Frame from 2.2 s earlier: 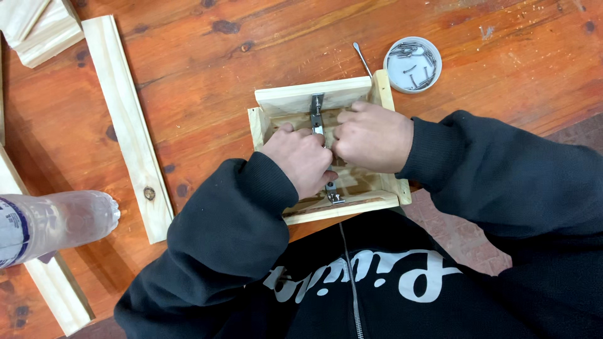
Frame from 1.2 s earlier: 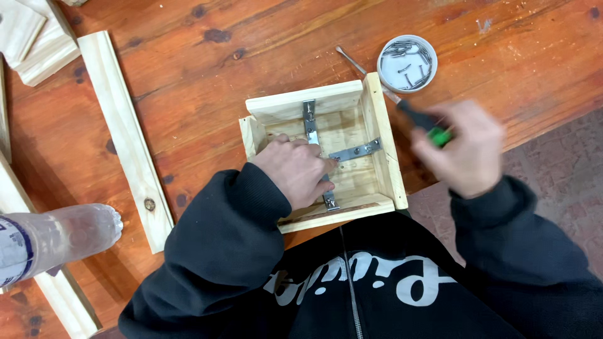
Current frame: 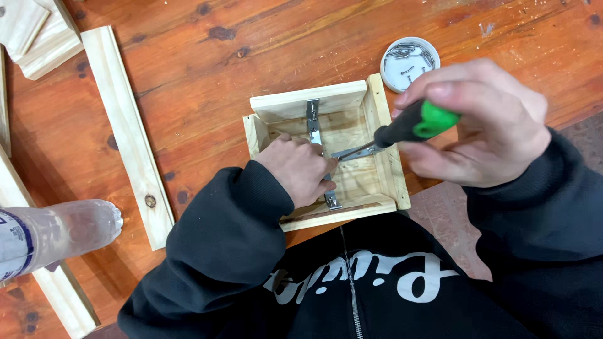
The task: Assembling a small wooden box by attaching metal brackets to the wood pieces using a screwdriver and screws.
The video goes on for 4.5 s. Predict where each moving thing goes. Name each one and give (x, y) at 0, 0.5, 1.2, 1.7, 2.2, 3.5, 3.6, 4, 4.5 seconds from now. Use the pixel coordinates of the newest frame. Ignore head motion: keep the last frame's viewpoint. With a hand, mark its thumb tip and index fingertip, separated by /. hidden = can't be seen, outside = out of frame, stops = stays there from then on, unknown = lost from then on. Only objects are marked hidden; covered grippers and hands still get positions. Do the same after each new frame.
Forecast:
screwdriver with black and green handle: (391, 135) (373, 127) (375, 122) (374, 133) (368, 128) (372, 127) (369, 131) (366, 131) (374, 130)
right hand: (395, 148)/(431, 85) (389, 126)/(410, 81) (361, 141)/(412, 89) (365, 161)/(404, 109) (388, 142)/(407, 95) (359, 145)/(400, 109) (363, 141)/(402, 117) (374, 147)/(403, 106) (386, 136)/(418, 98)

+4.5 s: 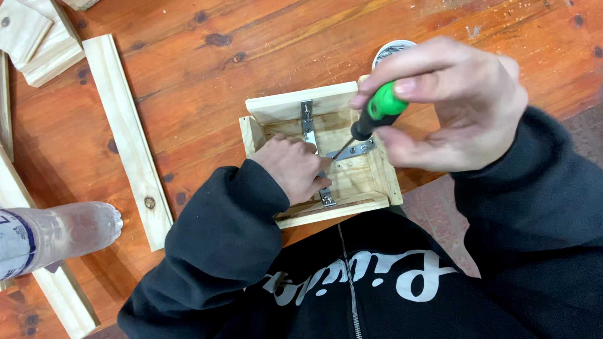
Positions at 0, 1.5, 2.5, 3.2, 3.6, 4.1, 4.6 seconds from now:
screwdriver with black and green handle: (365, 127) (370, 127) (356, 124) (515, 84) (439, 125) (414, 136) (389, 130)
left hand: (329, 182)/(316, 168) (327, 172)/(313, 164) (329, 174)/(315, 163) (334, 183)/(333, 158) (275, 160)/(223, 109) (269, 181)/(254, 160) (264, 179)/(259, 168)
right hand: (372, 129)/(398, 91) (363, 135)/(408, 100) (357, 137)/(377, 96) (564, 73)/(577, 58) (434, 143)/(478, 152) (417, 150)/(416, 151) (390, 151)/(392, 145)

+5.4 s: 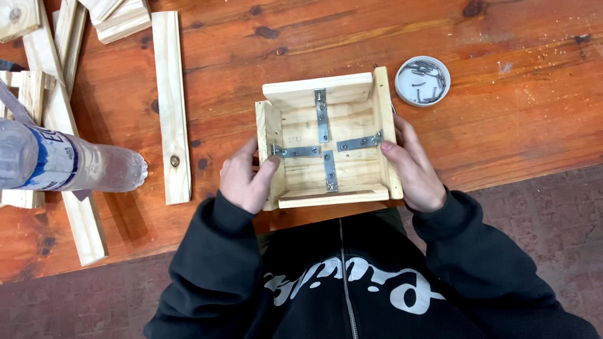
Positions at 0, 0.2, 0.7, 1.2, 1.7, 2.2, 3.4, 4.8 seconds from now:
small wooden box with metal brackets: (328, 141) (329, 141) (333, 134) (335, 127) (336, 130) (332, 127) (334, 116) (321, 112)
left hand: (279, 158)/(273, 147) (278, 156)/(261, 123) (260, 152)/(256, 117) (261, 147)/(255, 112) (261, 140)/(261, 109) (251, 124)/(263, 107) (266, 133)/(261, 117) (257, 127)/(256, 112)
right hand: (383, 142)/(388, 112) (385, 148)/(396, 106) (393, 151)/(401, 107) (397, 144)/(404, 97) (400, 143)/(406, 102) (404, 128)/(394, 95) (407, 110)/(391, 100) (378, 116)/(376, 89)

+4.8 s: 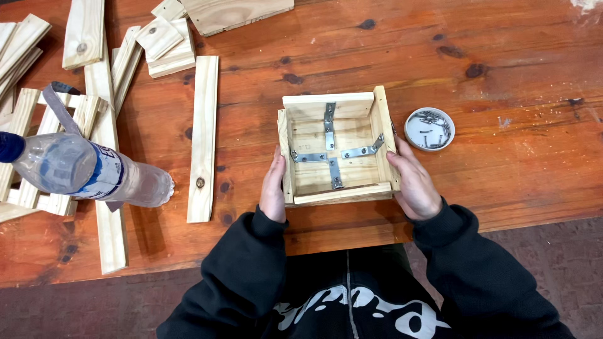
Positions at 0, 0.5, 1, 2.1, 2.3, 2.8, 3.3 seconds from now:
left hand: (280, 156)/(279, 144) (287, 155)/(283, 143) (288, 152)/(282, 141) (286, 162)/(274, 140) (291, 166)/(286, 143) (322, 192)/(315, 158) (301, 185)/(319, 155)
right hand: (389, 154)/(388, 131) (391, 150)/(388, 127) (386, 143)/(383, 126) (386, 166)/(386, 142) (375, 172)/(376, 147) (338, 179)/(342, 168) (347, 175)/(341, 163)

